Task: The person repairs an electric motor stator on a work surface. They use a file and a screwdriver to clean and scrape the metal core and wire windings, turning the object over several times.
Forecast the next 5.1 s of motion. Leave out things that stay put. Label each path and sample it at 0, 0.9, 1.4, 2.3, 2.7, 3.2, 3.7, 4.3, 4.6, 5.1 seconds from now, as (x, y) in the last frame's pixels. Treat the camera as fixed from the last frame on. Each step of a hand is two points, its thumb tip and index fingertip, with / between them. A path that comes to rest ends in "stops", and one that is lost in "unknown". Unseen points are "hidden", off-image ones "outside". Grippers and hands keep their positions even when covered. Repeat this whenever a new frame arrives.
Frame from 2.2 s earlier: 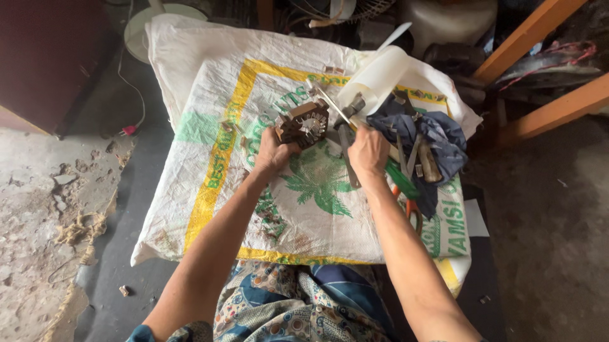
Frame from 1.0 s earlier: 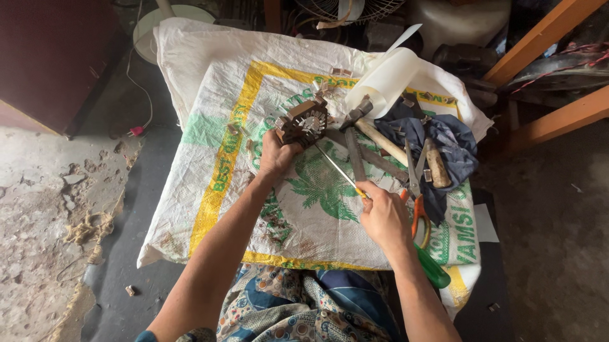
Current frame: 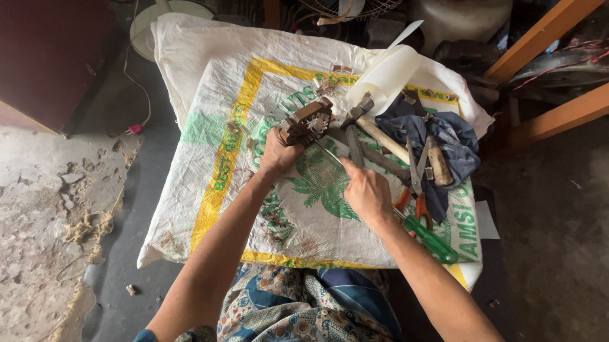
brown metal motor stator: (306, 122) (308, 123) (320, 119) (309, 127) (311, 127) (310, 122) (315, 120) (313, 122) (311, 128) (305, 133)
long green-handled screwdriver: (377, 194) (397, 206) (371, 143) (355, 159) stops
left hand: (302, 145)/(298, 148) (303, 142)/(286, 130) (310, 126)/(318, 100) (310, 105)/(313, 103) (322, 105)/(311, 105) (310, 93)/(306, 91) (319, 91)/(317, 94) (320, 93)/(313, 96) (306, 111)/(316, 104) (311, 131)/(316, 118)
right hand: (358, 180)/(348, 156) (370, 181)/(360, 162) (362, 121)/(352, 106) (322, 136)/(324, 141) (322, 138)/(323, 139) (324, 144)/(321, 134) (324, 142)/(321, 132) (327, 143)/(327, 139) stops

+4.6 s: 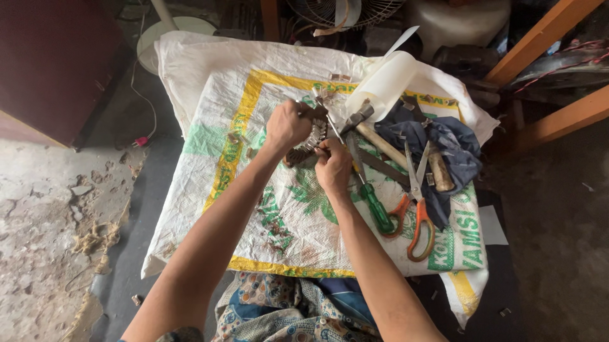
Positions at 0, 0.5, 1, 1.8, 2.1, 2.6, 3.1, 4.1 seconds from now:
left hand: (301, 118)/(311, 111) (305, 138)/(312, 125) (299, 135)/(307, 137) (284, 124)/(309, 120) (275, 115)/(307, 113) (305, 136)/(305, 129) (298, 141)/(302, 129) (308, 141)/(294, 141)
right hand: (320, 148)/(322, 148) (321, 148)/(320, 149) (329, 147)/(322, 147) (325, 149)/(324, 144) (318, 151)/(319, 151) (315, 149)/(320, 154) (317, 154)/(335, 126) (287, 171)/(332, 116)

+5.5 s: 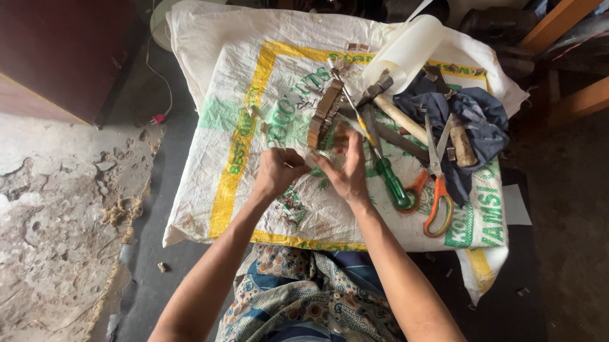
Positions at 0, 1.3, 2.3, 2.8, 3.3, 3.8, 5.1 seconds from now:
small whitish insulation strip: (289, 165) (321, 157) (320, 159) (324, 164) (321, 164) stops
left hand: (304, 168)/(303, 163) (321, 160)/(324, 161) (312, 161)/(315, 163) (317, 160)/(317, 163) stops
right hand: (314, 156)/(336, 128) (330, 162)/(329, 165) (325, 169)/(326, 170) (327, 166)/(327, 165) (326, 169)/(325, 169) (326, 168)/(328, 167) (325, 174)/(320, 167)

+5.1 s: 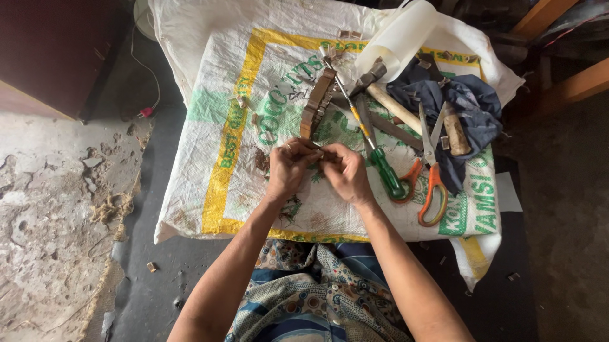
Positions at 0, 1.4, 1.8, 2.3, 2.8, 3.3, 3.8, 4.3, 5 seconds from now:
small whitish insulation strip: (320, 149) (328, 156) (325, 155) (326, 151) (341, 125) (323, 132) hidden hidden hidden
left hand: (316, 153)/(317, 154) (325, 152)/(327, 154) (323, 152)/(323, 151) (325, 149)/(321, 150) (330, 109)/(306, 73) (332, 86)/(331, 79) (334, 89)/(332, 83) (337, 92)/(332, 85) (335, 94)/(331, 89)
right hand: (324, 163)/(319, 156) (329, 160)/(329, 162) (325, 159)/(324, 157) (323, 161)/(322, 156) (343, 123)/(343, 125) (324, 128)/(331, 131) (317, 130)/(322, 131) stops

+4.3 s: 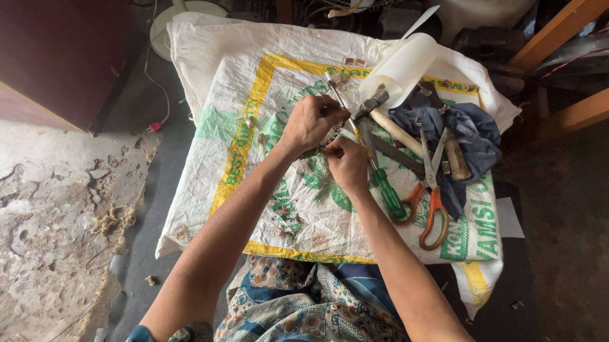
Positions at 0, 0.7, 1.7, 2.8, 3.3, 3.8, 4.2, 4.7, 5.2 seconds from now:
left hand: (345, 114)/(340, 109) (343, 117)/(339, 111) (344, 118)/(338, 113) (346, 117)/(340, 113) (344, 119)/(339, 113) (343, 119)/(339, 112) (337, 117)/(337, 110) (329, 118)/(331, 110) (331, 120)/(332, 110)

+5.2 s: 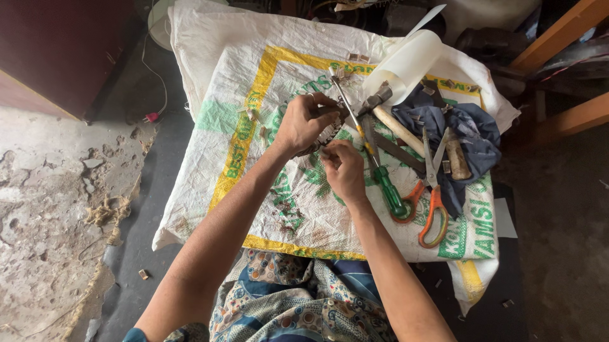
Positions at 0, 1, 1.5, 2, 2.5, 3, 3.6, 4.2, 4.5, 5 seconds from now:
left hand: (334, 116)/(334, 106) (335, 117)/(336, 107) (338, 119)/(339, 110) (338, 119)/(337, 111) (335, 117)/(336, 107) (334, 113)/(336, 105) (342, 112)/(341, 105) (335, 114)/(337, 105) (333, 112)/(335, 104) (321, 102)/(321, 96)
right hand: (323, 155)/(324, 152) (325, 147)/(331, 149) (324, 149)/(327, 151) (323, 152)/(330, 154) (326, 150)/(331, 149) (332, 144)/(330, 149) (322, 146)/(327, 148) (325, 145)/(331, 149) (329, 143)/(333, 144) (331, 149)/(328, 146)

